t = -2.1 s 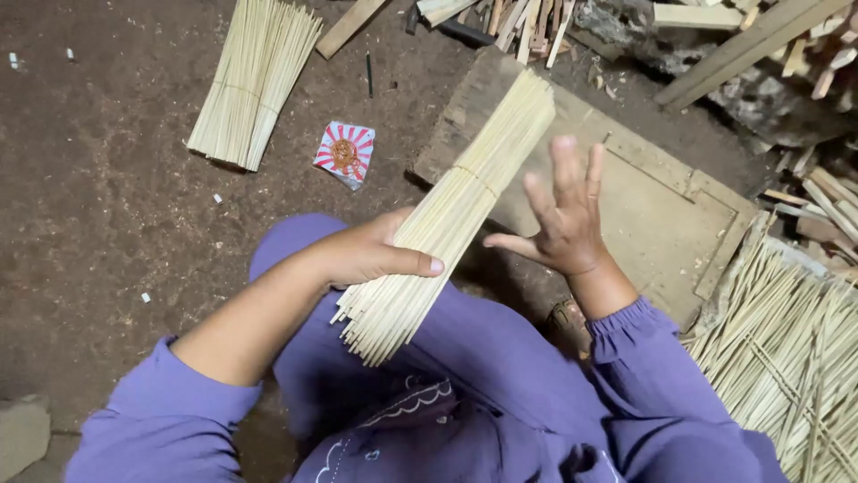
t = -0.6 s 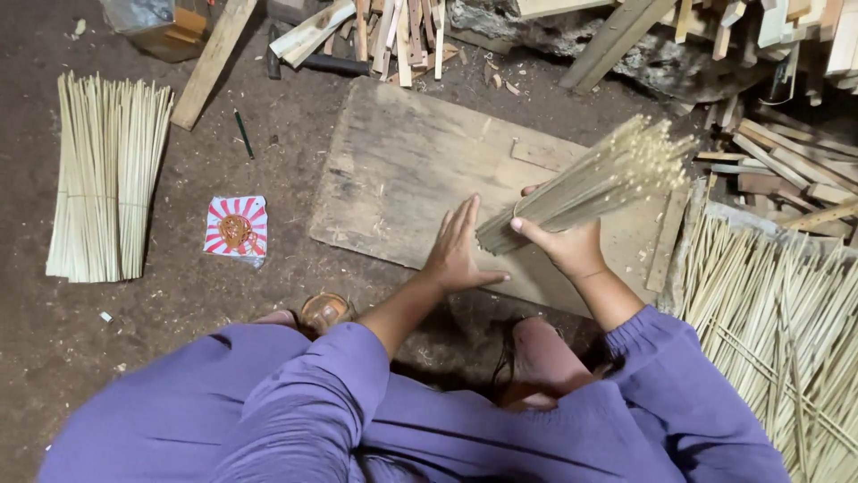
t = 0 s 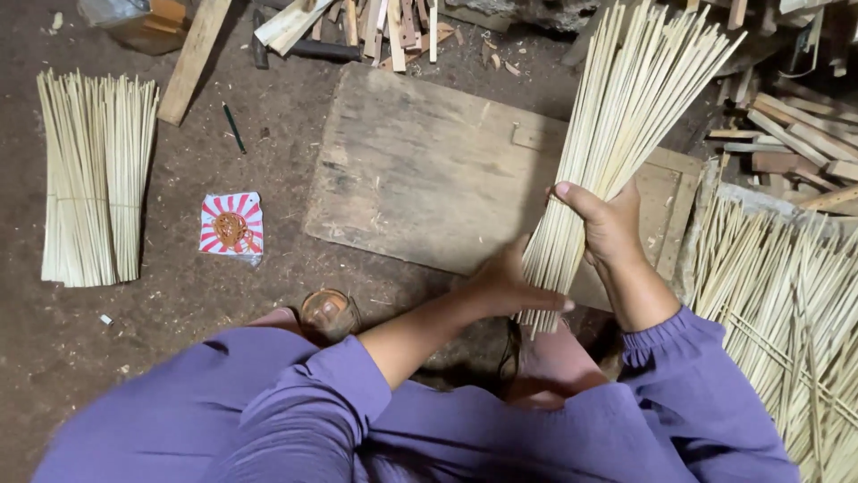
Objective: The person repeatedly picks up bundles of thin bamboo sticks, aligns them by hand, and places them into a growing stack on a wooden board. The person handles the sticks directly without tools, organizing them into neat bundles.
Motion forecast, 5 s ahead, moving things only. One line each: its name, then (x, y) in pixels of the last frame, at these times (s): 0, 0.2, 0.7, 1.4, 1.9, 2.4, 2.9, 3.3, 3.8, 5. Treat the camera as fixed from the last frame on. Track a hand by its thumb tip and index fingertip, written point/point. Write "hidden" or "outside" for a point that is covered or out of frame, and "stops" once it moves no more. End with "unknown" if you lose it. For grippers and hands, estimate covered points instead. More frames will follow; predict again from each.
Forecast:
tied bundle of bamboo sticks: (603, 154) (581, 142) (399, 126) outside (6, 193) hidden hidden hidden hidden hidden
bunch of loose bamboo sticks: hidden hidden hidden hidden hidden hidden hidden (805, 378) outside (680, 265)
left hand: (579, 306)/(554, 251) (607, 256)/(564, 209) (516, 172)/(487, 150) (34, 220)/outside (62, 233)/(8, 223) unknown
right hand: (548, 184)/(592, 158) (570, 177)/(583, 141) (636, 201)/(574, 178) unknown

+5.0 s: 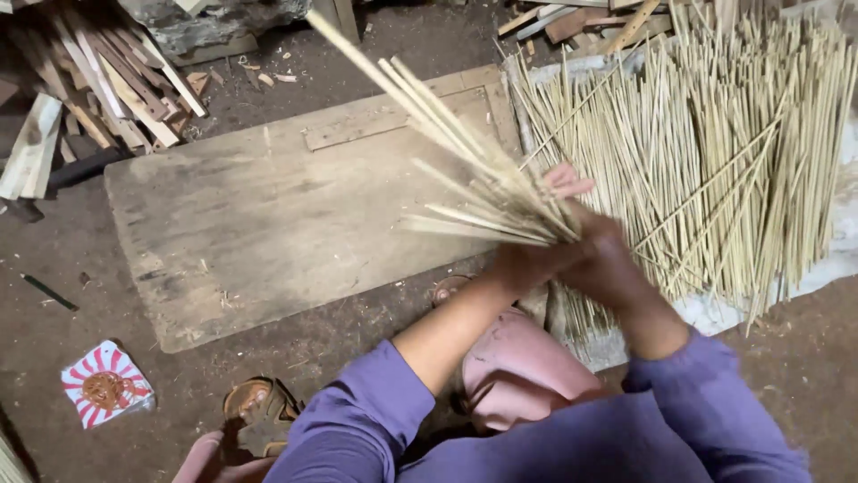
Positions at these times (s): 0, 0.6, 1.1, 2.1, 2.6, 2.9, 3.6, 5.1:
bunch of loose bamboo sticks: (503, 181) (158, 225) (322, 178) (435, 161) (442, 226) (405, 205) (394, 224) (400, 224)
left hand: (612, 248)/(602, 205) (318, 193)/(269, 183) (376, 205)/(361, 194) (425, 224)/(395, 206) (435, 228)/(410, 196) (441, 288)/(444, 273) (427, 285)/(436, 280) (423, 298)/(415, 284)
right hand: (574, 234)/(585, 213) (536, 246)/(543, 237) (528, 150)/(537, 156) (388, 285)/(435, 155) (378, 249)/(395, 179) (393, 234)/(406, 204) (562, 138)/(569, 142) (434, 249)/(436, 257)

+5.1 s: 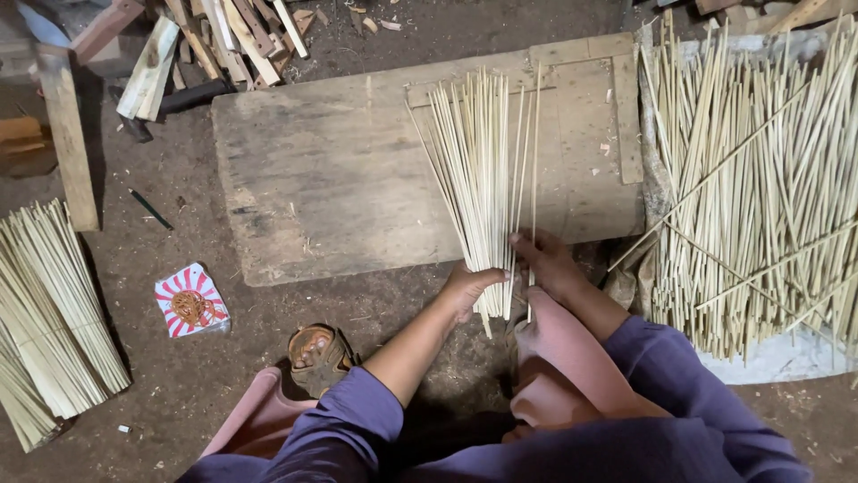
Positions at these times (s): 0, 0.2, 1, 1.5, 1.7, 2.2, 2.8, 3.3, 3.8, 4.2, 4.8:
bunch of loose bamboo sticks: (480, 199) (478, 199) (451, 189) (440, 196) (442, 197) (440, 199) (438, 196) (437, 199) (437, 199) stops
left hand: (492, 279)/(484, 263) (491, 278)/(482, 263) (496, 266)/(483, 247) (476, 264)/(462, 245) (473, 267)/(460, 247) (475, 265)/(460, 248) (470, 264)/(456, 247) (467, 259)/(454, 245) (459, 261)/(450, 248) stops
right hand: (515, 231)/(513, 239) (507, 239)/(511, 245) (474, 240)/(481, 234) (458, 233)/(457, 232) (467, 235)/(472, 233) (461, 234)/(467, 235) (471, 230)/(475, 232) (466, 234)/(472, 232) (465, 238)/(475, 230) stops

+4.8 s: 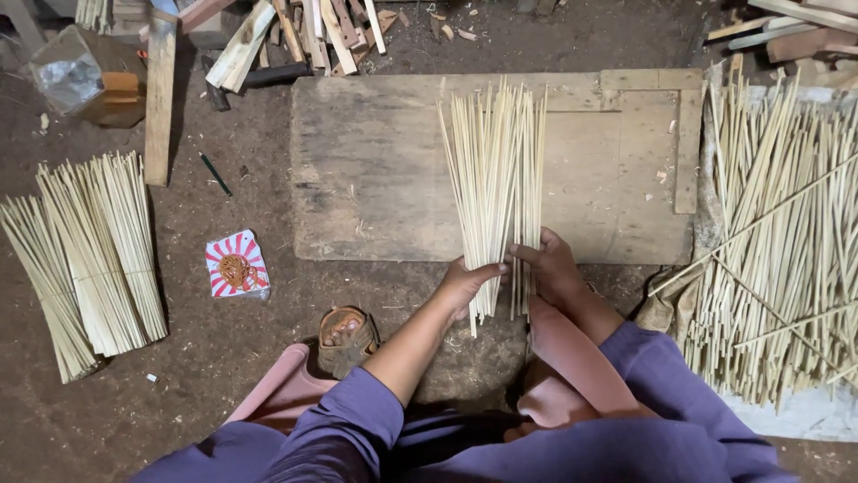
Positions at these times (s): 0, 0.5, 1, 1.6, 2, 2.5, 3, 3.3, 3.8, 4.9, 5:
right hand: (506, 246)/(517, 234) (501, 247)/(511, 236) (500, 253)/(511, 240) (502, 255)/(510, 243) (505, 254)/(511, 243) (493, 257)/(507, 245) (495, 249)/(509, 246) (495, 249)/(505, 245) (488, 251)/(502, 245) (517, 250)/(530, 246) (509, 253)/(517, 247)

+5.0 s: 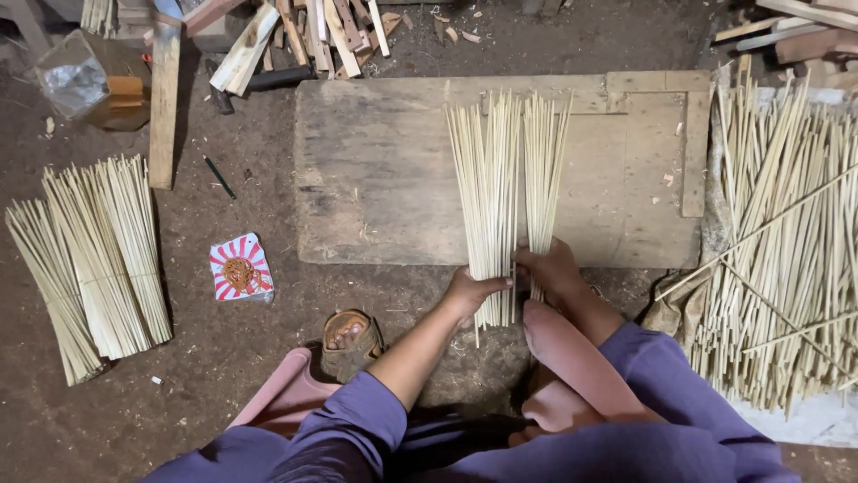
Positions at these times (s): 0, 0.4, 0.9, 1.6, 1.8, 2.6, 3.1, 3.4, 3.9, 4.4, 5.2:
bunch of loose bamboo sticks: (488, 212) (487, 215) (485, 215) (488, 216) (483, 216) (489, 224) (487, 225) (485, 226) (492, 231) (492, 234) (435, 197)
bunch of loose bamboo sticks: (542, 205) (538, 210) (538, 212) (540, 210) (541, 213) (545, 217) (544, 219) (545, 219) (546, 218) (544, 220) (537, 150)
left hand: (515, 283)/(502, 266) (517, 282)/(507, 266) (503, 281)/(496, 267) (504, 273)/(500, 264) (506, 276)/(503, 266) (507, 280)/(500, 271) (515, 280)/(508, 269) (511, 282)/(503, 271) (517, 287)/(511, 277) (503, 279)/(498, 268) (480, 259)/(484, 273)
right hand: (514, 253)/(523, 247) (505, 254)/(512, 243) (508, 258)/(517, 247) (501, 254)/(513, 239) (499, 259)/(510, 247) (498, 264)/(511, 257) (503, 261)/(513, 251) (503, 261)/(517, 256) (507, 258)/(516, 256) (504, 259)/(514, 254) (512, 220)/(530, 210)

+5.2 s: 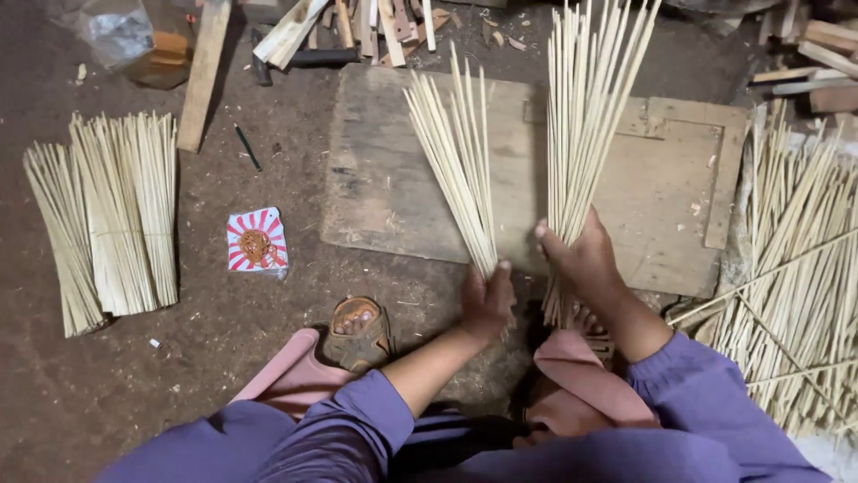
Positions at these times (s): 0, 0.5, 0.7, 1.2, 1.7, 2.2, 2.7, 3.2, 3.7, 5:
bunch of loose bamboo sticks: (466, 195) (287, 139) (279, 146) (416, 138) (548, 233) (539, 230) (560, 241) (576, 243) (562, 228) (607, 248)
bunch of loose bamboo sticks: (576, 161) (392, 136) (390, 137) (397, 161) stops
handful of loose bamboo sticks: hidden hidden hidden hidden hidden (847, 313) outside (829, 256) hidden hidden
left hand: (504, 261)/(504, 275) (389, 194)/(393, 187) (367, 189)/(366, 183) (472, 215)/(473, 209) (545, 272)/(539, 273) (542, 272)/(541, 270) (565, 283)/(565, 279) (599, 282)/(593, 270) (597, 278)/(584, 275) (663, 280)/(662, 207)
right hand: (541, 227)/(559, 219) (397, 193)/(424, 152) (401, 214)/(420, 163) (553, 219)/(596, 177) (749, 309)/(857, 305) (809, 340)/outside (837, 321)/outside (765, 320)/(793, 317) (615, 277)/(621, 267) (553, 258)/(573, 231)

